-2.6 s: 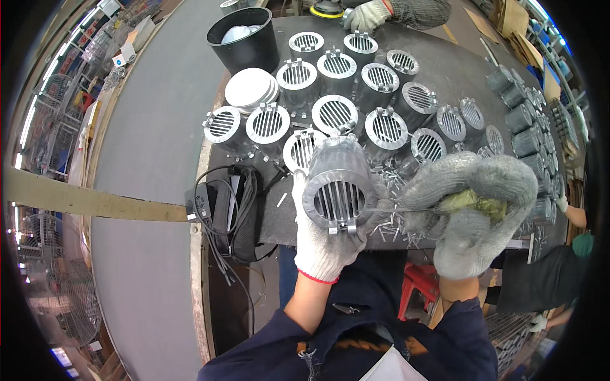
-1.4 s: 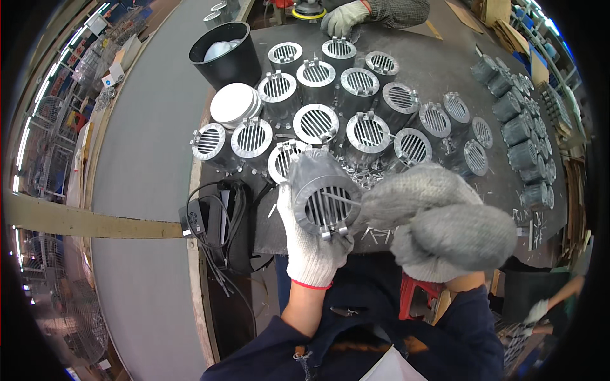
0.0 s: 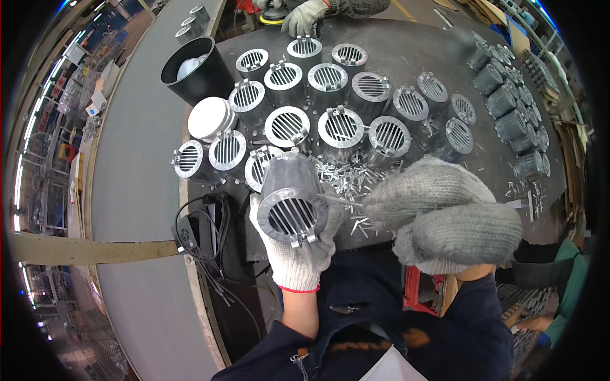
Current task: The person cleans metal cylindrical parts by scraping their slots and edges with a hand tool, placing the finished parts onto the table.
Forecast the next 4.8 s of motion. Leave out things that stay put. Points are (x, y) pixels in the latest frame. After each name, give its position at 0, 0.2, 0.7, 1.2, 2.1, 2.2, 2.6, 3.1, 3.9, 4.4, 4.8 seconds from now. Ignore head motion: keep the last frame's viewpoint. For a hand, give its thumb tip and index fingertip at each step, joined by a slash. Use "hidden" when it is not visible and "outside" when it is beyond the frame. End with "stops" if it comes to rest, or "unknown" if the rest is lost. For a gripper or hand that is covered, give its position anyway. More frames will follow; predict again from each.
slotted metal cylinder: (291, 198) (295, 197) (300, 194) (304, 194) (282, 192) (283, 189) (405, 50) (391, 67) (392, 72) stops
slotted metal cylinder: hidden hidden hidden hidden hidden hidden hidden hidden (512, 133) (488, 111) (289, 189)
scraper with yellow-green handle: (355, 204) (389, 214) (369, 234) (355, 237) (344, 204) (343, 201) (444, 67) hidden hidden (503, 153) (483, 172)
left hand: (243, 210)/(287, 181) (246, 208)/(301, 180) (253, 205)/(304, 178) (258, 200)/(308, 177) (265, 209)/(301, 176) (273, 212)/(304, 175) (366, 216)/(360, 199) (360, 217)/(355, 203) (356, 219)/(347, 205) (404, 210)/(411, 195) (241, 202)/(297, 161)
right hand: (399, 256)/(403, 214) (436, 243)/(450, 193) (403, 258)/(404, 209) (400, 280)/(400, 224) (313, 248)/(314, 165) (314, 237)/(321, 154) (412, 77)/(440, 38) (389, 83)/(391, 55) (505, 134)/(516, 134) (482, 139)/(503, 146) (416, 218)/(410, 207)

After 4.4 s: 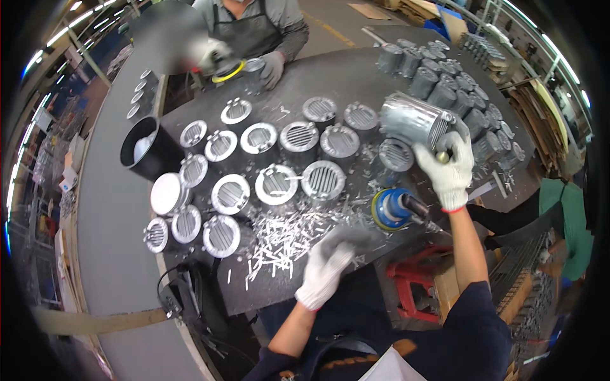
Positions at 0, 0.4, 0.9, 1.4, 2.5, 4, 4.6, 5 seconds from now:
slotted metal cylinder: (417, 122) (241, 250) (249, 257) (263, 256) (258, 249) (258, 258) (265, 254) (275, 250)
scraper with yellow-green handle: (442, 156) (416, 189) (346, 258) (278, 277) hidden (333, 278) (295, 293) (306, 286)
left hand: (346, 246)/(356, 227) (205, 268)/(242, 225) (221, 268)/(252, 237) (231, 269)/(260, 245) (236, 272)/(265, 245) (225, 275)/(268, 242) (236, 263)/(264, 236) (251, 261)/(271, 236)
right hand: (416, 151)/(440, 150) (338, 260)/(339, 247) (385, 240)/(357, 196) (296, 302)/(278, 238) (274, 309)/(242, 299) (369, 288)/(385, 225) (320, 335)/(299, 297) (312, 328)/(290, 305)

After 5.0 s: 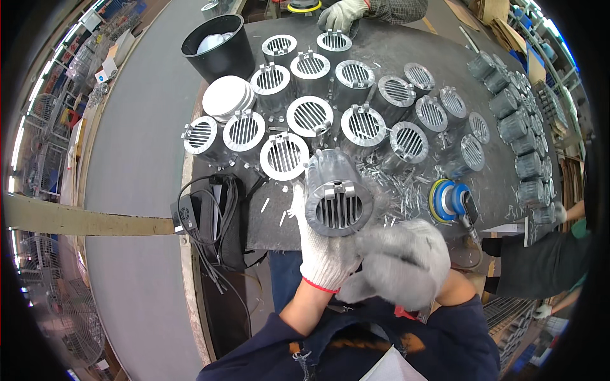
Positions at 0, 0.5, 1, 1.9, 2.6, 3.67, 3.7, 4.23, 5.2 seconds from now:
slotted metal cylinder: (336, 193) (335, 191) (335, 193) (338, 194) (332, 191) (341, 191) (341, 191) (342, 186) (320, 190)
scraper with yellow-green handle: (400, 241) (433, 232) (469, 219) (425, 190) (459, 264) (460, 255) (470, 252) (458, 223) (440, 184)
left hand: (306, 196)/(337, 177) (293, 199)/(327, 178) (300, 194)/(340, 172) (307, 189)/(342, 171) (349, 202)/(349, 174) (308, 195)/(342, 178) (309, 195)/(344, 176) (318, 187)/(343, 178) (262, 192)/(339, 163)
right hand: (363, 292)/(357, 259) (365, 269)/(357, 252) (453, 232)/(483, 200) (398, 197)/(404, 169) (470, 245)/(457, 182) (420, 285)/(437, 241) (440, 290)/(457, 240) (374, 238)/(383, 201) (440, 183)/(434, 159)

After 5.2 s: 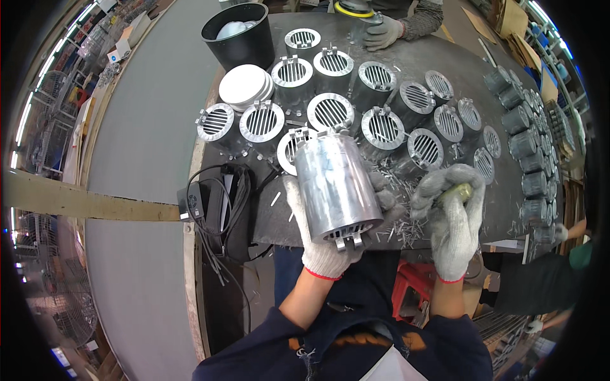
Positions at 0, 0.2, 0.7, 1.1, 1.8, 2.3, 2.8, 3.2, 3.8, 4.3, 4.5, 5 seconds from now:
slotted metal cylinder: (336, 189) (344, 188) (345, 195) (341, 196) (346, 197) (378, 157) (403, 65) stops
slotted metal cylinder: hidden hidden hidden hidden hidden hidden hidden (544, 209) (535, 210) (537, 208) (545, 186) (316, 181)
scraper with yellow-green handle: (456, 194) (466, 207) (461, 222) (462, 222) (478, 211) (423, 166) hidden hidden hidden hidden hidden (410, 232)
left hand: (277, 185)/(357, 163) (289, 183)/(363, 165) (295, 193)/(360, 183) (299, 195)/(358, 184) (304, 189)/(360, 177) (379, 203)/(394, 183) (417, 255)/(412, 238) (406, 255)/(406, 239) (404, 252)/(404, 238) (406, 248)/(406, 238) (434, 244)/(437, 234) (275, 208)/(318, 163)
right hand: (456, 193)/(452, 169) (481, 201)/(477, 171) (482, 231)/(487, 185) (489, 224)/(488, 186) (456, 210)/(477, 181) (388, 185)/(419, 120) (399, 74)/(403, 51) (496, 107)/(507, 102) (538, 200)/(547, 210) (541, 203)/(551, 215) (550, 197)/(552, 197) (382, 231)/(407, 192)

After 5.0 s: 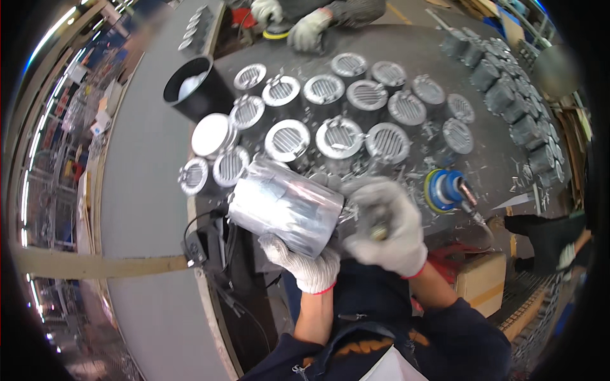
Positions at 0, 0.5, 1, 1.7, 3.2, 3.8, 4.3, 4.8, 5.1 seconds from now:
slotted metal cylinder: (286, 207) (293, 208) (300, 210) (307, 206) (308, 205) (308, 211) (317, 212) (314, 203) (315, 213)
scraper with yellow-green handle: (378, 231) (414, 193) (361, 215) hidden (328, 219) (370, 216) (376, 223) (383, 233) (388, 240)
left hand: (250, 240)/(287, 189) (248, 220)/(314, 188) (256, 221)/(297, 185) (287, 223)/(314, 198) (323, 226)/(319, 198) (333, 224)/(335, 198) (298, 218)/(328, 196) (334, 234)/(329, 205) (276, 221)/(318, 194)
right hand: (351, 237)/(364, 194) (433, 164)/(419, 164) (374, 219)/(360, 183) (310, 249)/(295, 224) (304, 253)/(290, 232) (356, 258)/(328, 209) (328, 260)/(298, 229) (327, 262)/(294, 259) (367, 263)/(355, 238)

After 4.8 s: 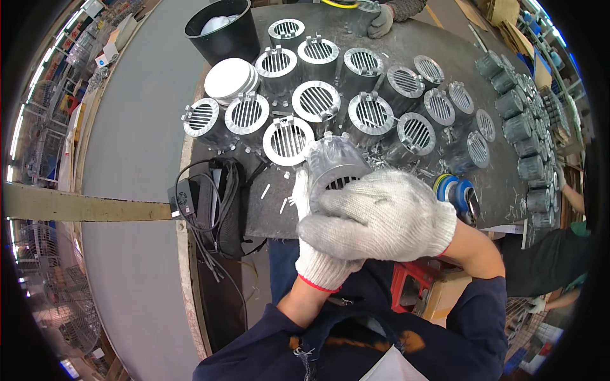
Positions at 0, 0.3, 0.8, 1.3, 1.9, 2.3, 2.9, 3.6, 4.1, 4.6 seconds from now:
slotted metal cylinder: (336, 173) (336, 184) (337, 185) (340, 181) (363, 154) (301, 171) (311, 169) (315, 176) (320, 179) (322, 162)
scraper with yellow-green handle: (427, 221) (435, 229) (470, 200) (505, 192) hidden hidden (421, 191) (477, 198) (409, 165) hidden
left hand: (350, 212)/(346, 179) (289, 184)/(340, 165) (294, 182)/(353, 166) (294, 182)/(357, 167) (276, 205)/(299, 159) (242, 191)/(303, 141) (256, 178)/(325, 151) (267, 183)/(332, 162) (268, 185)/(320, 159) (278, 202)/(306, 175)
right hand: (346, 241)/(313, 230) (399, 250)/(410, 220) (478, 200)/(525, 159) (501, 188)/(535, 161) (371, 227)/(389, 129) (385, 208)/(367, 194) (434, 166)/(428, 151) (502, 202)/(522, 140) (377, 182)/(387, 119) (329, 242)/(309, 195)

